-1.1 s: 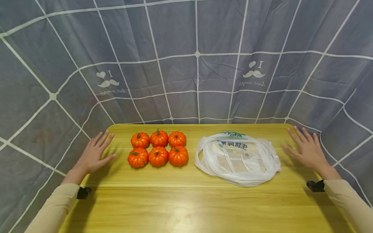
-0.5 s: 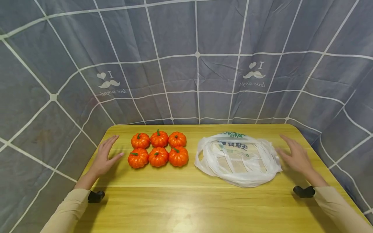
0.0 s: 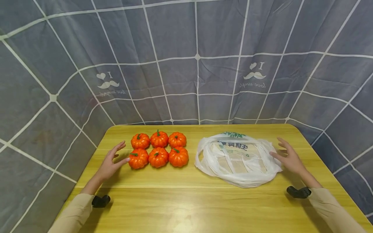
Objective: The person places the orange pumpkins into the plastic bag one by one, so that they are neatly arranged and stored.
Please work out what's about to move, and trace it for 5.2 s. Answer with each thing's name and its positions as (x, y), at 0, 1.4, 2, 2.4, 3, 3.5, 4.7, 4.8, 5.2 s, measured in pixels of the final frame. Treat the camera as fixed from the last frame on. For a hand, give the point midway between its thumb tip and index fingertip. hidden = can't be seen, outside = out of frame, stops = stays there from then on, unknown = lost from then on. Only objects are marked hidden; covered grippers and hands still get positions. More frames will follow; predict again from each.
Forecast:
small orange pumpkin: (138, 159) (138, 158) (138, 159) (138, 159) (135, 157) (135, 154) (178, 149) (183, 148) (201, 149)
left hand: (125, 150) (136, 157) (136, 158) (136, 159) (132, 156) (132, 153) (177, 148) (182, 148) (199, 149)
right hand: (274, 145) (263, 152) (261, 155) stops

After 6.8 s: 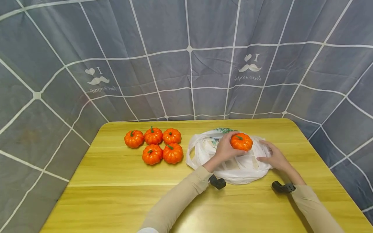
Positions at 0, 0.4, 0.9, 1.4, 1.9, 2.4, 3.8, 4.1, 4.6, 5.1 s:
left hand: (242, 142) (246, 143) (248, 144) (246, 144) (245, 143) (244, 143) (212, 142) (198, 141) (174, 135) (149, 134)

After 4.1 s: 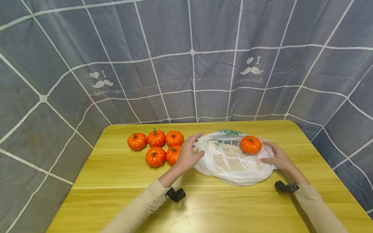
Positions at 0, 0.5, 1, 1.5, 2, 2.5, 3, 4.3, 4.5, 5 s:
left hand: (201, 142) (178, 136) (153, 136) (134, 138) (127, 137) (132, 136) stops

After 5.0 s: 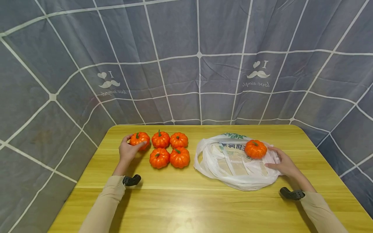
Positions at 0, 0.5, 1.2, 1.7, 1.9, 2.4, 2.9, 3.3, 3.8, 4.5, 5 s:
small orange pumpkin: (140, 140) (140, 136) (155, 131) (179, 131) (188, 132) (204, 134) (220, 137) (227, 140) (232, 146) (235, 147) (235, 148)
left hand: (136, 139) (137, 134) (152, 129) (177, 128) (186, 131) (203, 131) (220, 136) (227, 137) (233, 142) (234, 145) (233, 148)

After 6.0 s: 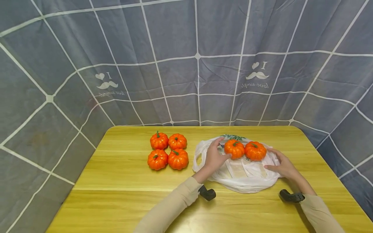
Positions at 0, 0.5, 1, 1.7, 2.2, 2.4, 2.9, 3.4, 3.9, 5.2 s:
small orange pumpkin: (157, 159) (157, 159) (157, 159) (157, 159) (157, 159) (157, 159) (157, 160) (157, 159) (157, 160) (170, 157)
left hand: (226, 145) (217, 140) (201, 139) (168, 143) (153, 148) (153, 151) (155, 155) (156, 156) (156, 156) (169, 154)

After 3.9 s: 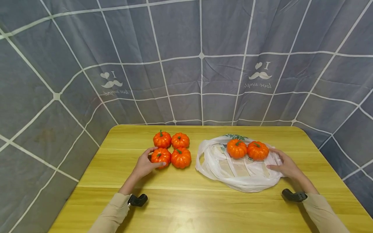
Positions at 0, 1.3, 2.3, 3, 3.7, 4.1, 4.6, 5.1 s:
small orange pumpkin: (161, 158) (174, 155) (202, 149) (216, 145) (217, 146) stops
left hand: (159, 155) (172, 152) (201, 147) (214, 143) (216, 143) (215, 145) stops

